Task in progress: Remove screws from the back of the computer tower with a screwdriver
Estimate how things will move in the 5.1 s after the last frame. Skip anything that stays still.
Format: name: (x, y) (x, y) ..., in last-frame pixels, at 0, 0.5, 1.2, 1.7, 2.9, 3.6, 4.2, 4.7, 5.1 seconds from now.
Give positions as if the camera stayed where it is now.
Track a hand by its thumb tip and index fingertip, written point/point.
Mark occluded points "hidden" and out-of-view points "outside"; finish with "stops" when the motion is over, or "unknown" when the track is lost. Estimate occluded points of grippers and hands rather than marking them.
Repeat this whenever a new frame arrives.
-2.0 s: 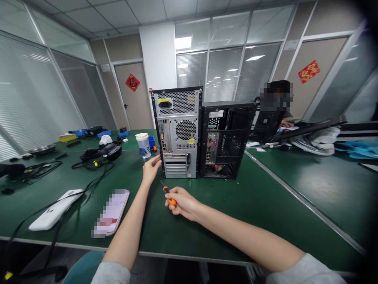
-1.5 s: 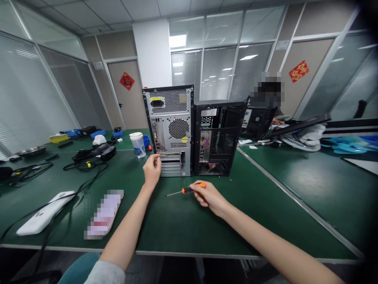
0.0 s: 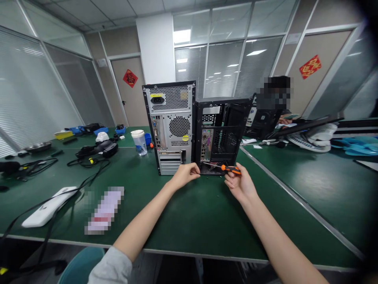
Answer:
orange and black screwdriver: (226, 168) (222, 167) (216, 173) (216, 173) (213, 173) (208, 168) (214, 135) (210, 125) (209, 124)
small metal screw: hidden (184, 161) (188, 165) (188, 165) (183, 162) (179, 159) (195, 116) (197, 104) (196, 105)
left hand: (199, 177)/(199, 175) (184, 162)/(183, 160) (186, 163)/(184, 163) (186, 163)/(184, 163) (184, 161)/(182, 160) (178, 157)/(177, 156) (174, 157)/(173, 154) (167, 159)/(159, 147) (171, 161)/(160, 149)
right hand: (235, 162)/(233, 169) (230, 169)/(230, 168) (224, 175)/(223, 173) (223, 176)/(222, 173) (214, 180)/(217, 172) (209, 175)/(210, 167) (208, 140)/(214, 134) (205, 130)/(207, 124) (204, 129)/(207, 123)

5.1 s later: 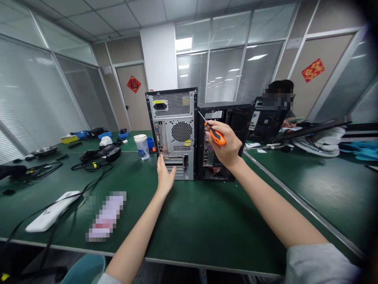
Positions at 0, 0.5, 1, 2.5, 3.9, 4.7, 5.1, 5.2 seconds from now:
orange and black screwdriver: (211, 130) (211, 130) (209, 129) (203, 117) (203, 116) (201, 119) stops
right hand: (207, 136)/(209, 130) (206, 134)/(207, 128) (205, 133)/(207, 127) (200, 121)/(196, 105) (196, 119)/(199, 117) (203, 123)/(201, 123) (199, 123)/(205, 124) (198, 123)/(205, 125)

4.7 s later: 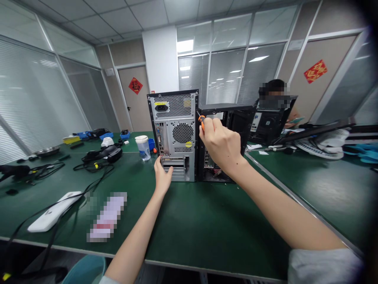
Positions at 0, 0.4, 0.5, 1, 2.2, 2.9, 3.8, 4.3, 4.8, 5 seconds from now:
right hand: (204, 125)/(202, 125) (200, 125)/(206, 126) (199, 125)/(206, 127) (199, 124)/(206, 130) (200, 128)/(200, 131) (204, 128)/(199, 129) (204, 127)/(198, 132) unknown

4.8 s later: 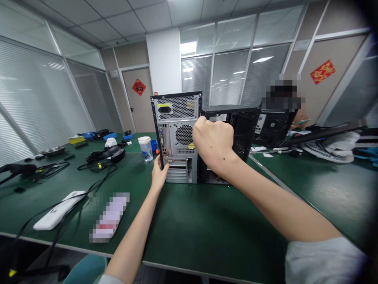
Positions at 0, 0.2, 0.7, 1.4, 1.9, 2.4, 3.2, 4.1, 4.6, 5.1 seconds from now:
right hand: (204, 128)/(202, 128) (204, 129)/(200, 125) (207, 127)/(203, 128) (210, 128)/(206, 130) (206, 130)/(203, 133) (209, 129)/(205, 129) (209, 126)/(205, 126) (208, 130)/(205, 132) (209, 131)/(205, 132) (210, 134)/(205, 136)

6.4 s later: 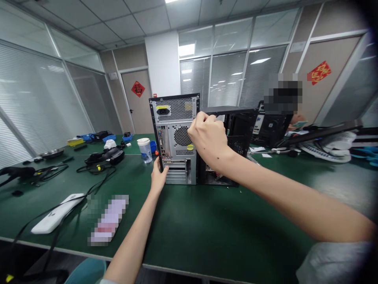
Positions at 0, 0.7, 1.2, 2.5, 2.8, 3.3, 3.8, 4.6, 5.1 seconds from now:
left hand: (167, 166)/(159, 157) (167, 167)/(159, 157) (166, 167)/(159, 157) (167, 102)/(163, 84) (179, 105)/(178, 91) (166, 106)/(178, 96) stops
right hand: (203, 124)/(200, 127) (205, 130)/(199, 131) (202, 131)/(196, 133) (202, 127)/(199, 126) (202, 127)/(199, 127) (201, 128)/(200, 126) (201, 130)/(200, 127) (204, 131)/(199, 133) (199, 132)/(197, 136)

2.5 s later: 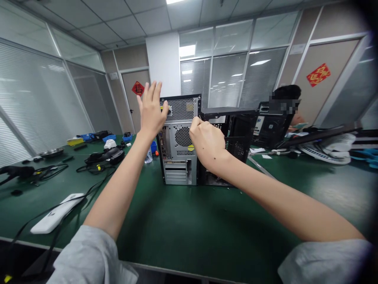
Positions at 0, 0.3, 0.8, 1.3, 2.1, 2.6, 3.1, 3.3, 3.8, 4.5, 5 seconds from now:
left hand: (169, 103)/(164, 85) (180, 106)/(179, 92) (168, 106)/(179, 97) stops
right hand: (204, 128)/(200, 127) (203, 128)/(200, 128) (202, 129)/(201, 128) (202, 131)/(201, 128) (206, 133)/(200, 134) (200, 133)/(198, 137) (206, 128)/(202, 127) (206, 130)/(202, 130) (205, 134)/(203, 133) (211, 135)/(204, 132) (208, 135)/(204, 135)

